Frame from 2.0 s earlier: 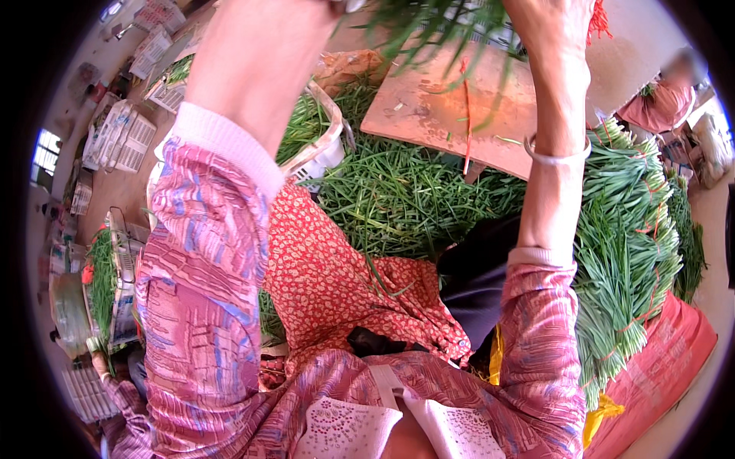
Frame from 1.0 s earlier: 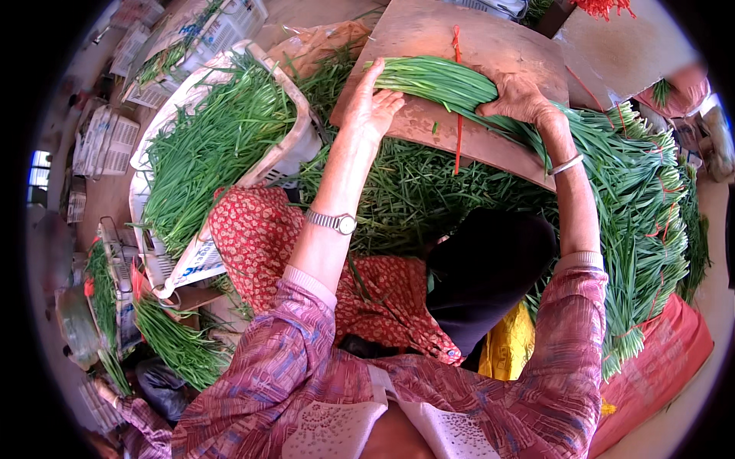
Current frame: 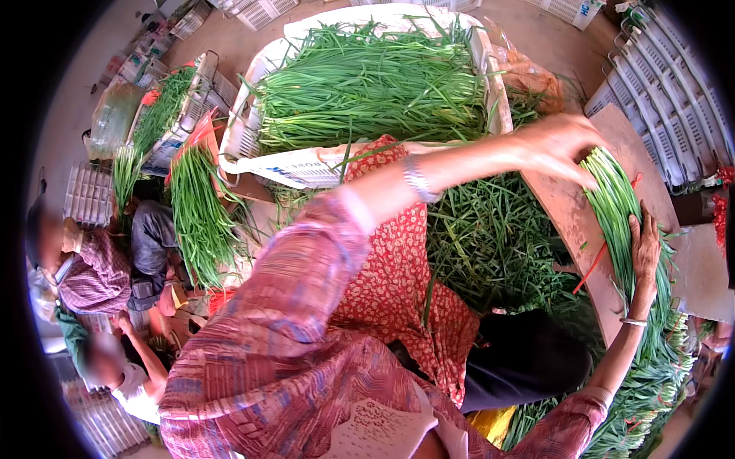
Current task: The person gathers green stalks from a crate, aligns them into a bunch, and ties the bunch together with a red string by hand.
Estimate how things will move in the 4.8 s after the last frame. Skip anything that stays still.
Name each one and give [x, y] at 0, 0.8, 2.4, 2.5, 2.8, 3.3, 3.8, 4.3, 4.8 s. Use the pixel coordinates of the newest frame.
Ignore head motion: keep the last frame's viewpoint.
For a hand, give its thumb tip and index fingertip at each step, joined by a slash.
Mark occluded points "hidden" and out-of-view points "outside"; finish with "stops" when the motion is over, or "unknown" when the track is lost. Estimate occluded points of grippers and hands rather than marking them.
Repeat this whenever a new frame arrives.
bunch of green stalks: [620, 224] [635, 250] stops
bunch of green stalks: hidden hidden [309, 99] [309, 99] [307, 86] [345, 44] outside [470, 45] [418, 173]
left hand: [588, 193]/[601, 148] [292, 130]/[291, 125] [292, 142]/[285, 140] [292, 141]/[285, 140] [294, 143]/[285, 143] [319, 124]/[297, 101] [442, 40]/outside [380, 59]/[421, 6] [344, 174]/[389, 142]
right hand: [636, 221]/[648, 205] [433, 98]/[435, 90] [309, 110]/[308, 80] [308, 111]/[306, 83] [309, 98]/[317, 72] [333, 59]/[345, 37] outside [546, 133]/[563, 118] [498, 226]/[517, 235]

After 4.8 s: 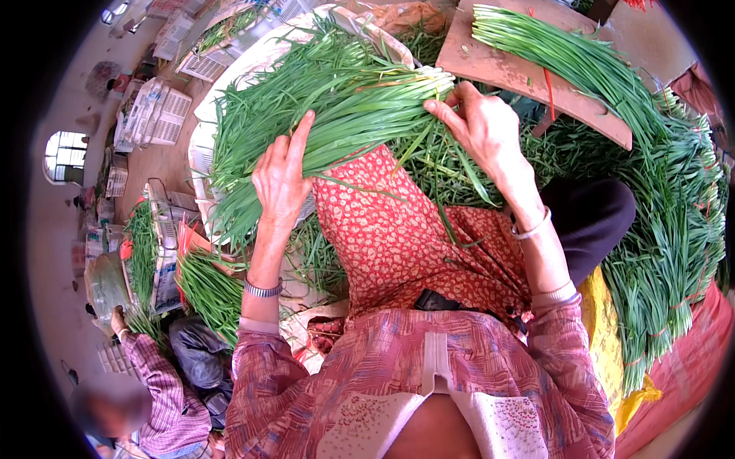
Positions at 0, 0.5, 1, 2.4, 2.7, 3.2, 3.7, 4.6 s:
bunch of green stalks: [350, 124] [361, 144] [350, 148] [342, 112] [349, 119] [340, 110] [345, 116] [323, 116]
left hand: [300, 168]/[309, 113] [298, 178]/[326, 131] [301, 177]/[329, 130] [304, 159]/[294, 117] [307, 163]/[297, 122] [300, 163]/[290, 119] [301, 167]/[289, 129] [303, 176]/[280, 143]
right hand: [432, 106]/[456, 107] [466, 116]/[483, 80] [380, 122]/[387, 102] [400, 104]/[399, 99] [473, 106]/[474, 106] [423, 88]/[449, 80] [455, 88]/[464, 81] [398, 83]/[393, 67]

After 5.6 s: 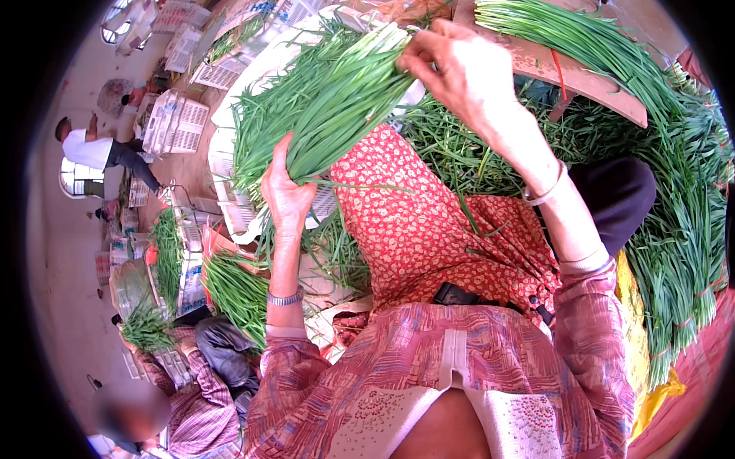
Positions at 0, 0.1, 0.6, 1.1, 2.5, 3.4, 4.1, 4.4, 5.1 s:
bunch of green stalks: [342, 109] [342, 106] [340, 112] [329, 121] [330, 151] [345, 147] [349, 157] [353, 152] [355, 153]
left hand: [312, 169]/[292, 134] [312, 167]/[291, 132] [307, 172]/[288, 133] [306, 184]/[290, 146] [326, 219]/[336, 190] [345, 215]/[347, 186] [332, 229]/[334, 193] [331, 224]/[328, 186] [334, 217]/[324, 178]
right hand: [410, 61]/[426, 53] [399, 77]/[417, 74] [390, 72]/[411, 68] [457, 27]/[471, 27] [471, 54]/[478, 49] [400, 87]/[415, 81] [458, 60]/[460, 54] [463, 41]/[465, 41] [460, 57]/[462, 56]

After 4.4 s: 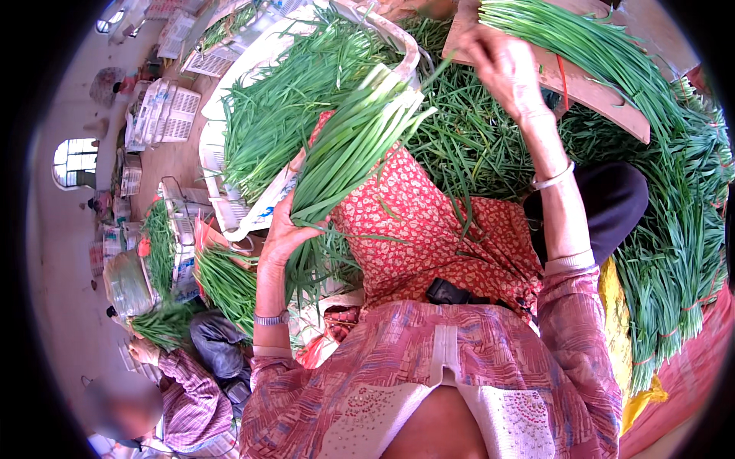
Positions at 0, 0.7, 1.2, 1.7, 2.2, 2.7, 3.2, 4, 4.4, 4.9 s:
bunch of green stalks: [345, 155] [346, 152] [351, 147] outside [535, 9] [348, 35] [313, 24] [364, 74] [358, 93] outside
left hand: [323, 228]/[319, 190] [325, 220]/[315, 181] [327, 208]/[317, 174] [424, 80]/[358, 16] [375, 42]/[392, 32] outside outside outside outside unknown
right hand: [462, 46]/[464, 44] [458, 63]/[460, 61] [493, 59]/[502, 63] [388, 12]/outside [536, 53]/[485, 38] [464, 99]/[401, 94] [434, 1]/outside outside outside unknown

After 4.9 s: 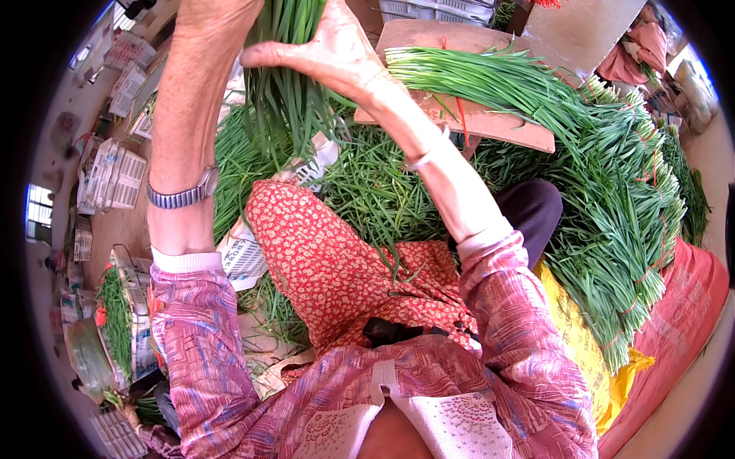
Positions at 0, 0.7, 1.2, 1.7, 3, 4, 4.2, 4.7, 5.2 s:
bunch of green stalks: [285, 52] [479, 33] [456, 72] [471, 73] [492, 72] stops
bunch of green stalks: hidden hidden hidden hidden [204, 205] [182, 181] [184, 163] [202, 71] [297, 75]
right hand: [243, 59]/outside [481, 51]/[476, 11] [453, 77]/[444, 41] [460, 47]/[458, 30] [205, 185]/[186, 163] [195, 199]/[180, 172] [187, 182]/[182, 169] [185, 33]/[193, 23] [304, 23]/[323, 6]

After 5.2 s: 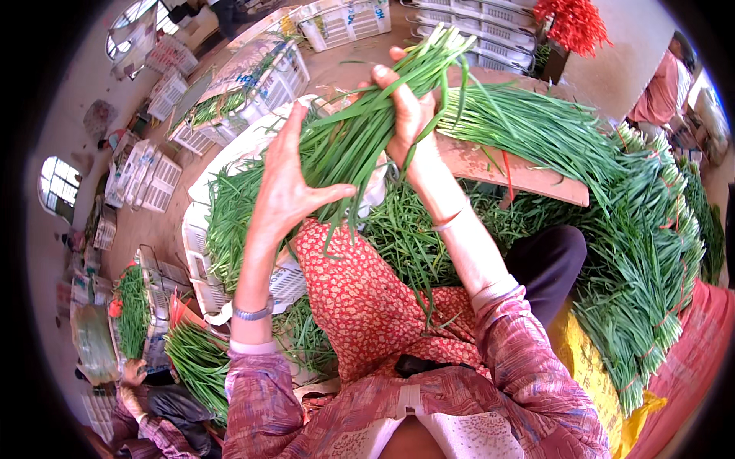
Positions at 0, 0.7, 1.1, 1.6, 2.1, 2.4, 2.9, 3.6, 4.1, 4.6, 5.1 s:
bunch of green stalks: [365, 124] [382, 191] [323, 216] [324, 241] [325, 247] [332, 242] [328, 245] [333, 239] [333, 238] [335, 242] [337, 245]
left hand: [348, 186]/[297, 102] [330, 233]/[325, 194] [298, 254]/[288, 226] [308, 266]/[297, 237] [309, 267]/[300, 236] [311, 269]/[302, 236] [310, 271]/[302, 238] [312, 267]/[299, 234] [312, 266]/[299, 238] [306, 270]/[301, 243] [304, 272]/[302, 246]
right hand: [377, 74]/[390, 55] [508, 129]/[487, 145] [508, 146]/[504, 169] [382, 217]/[378, 205] [364, 223]/[367, 213] [415, 186]/[412, 185] [379, 218]/[390, 212] [450, 214]/[456, 203] [414, 207]/[417, 205] [409, 206]/[416, 203] [405, 218]/[408, 210]

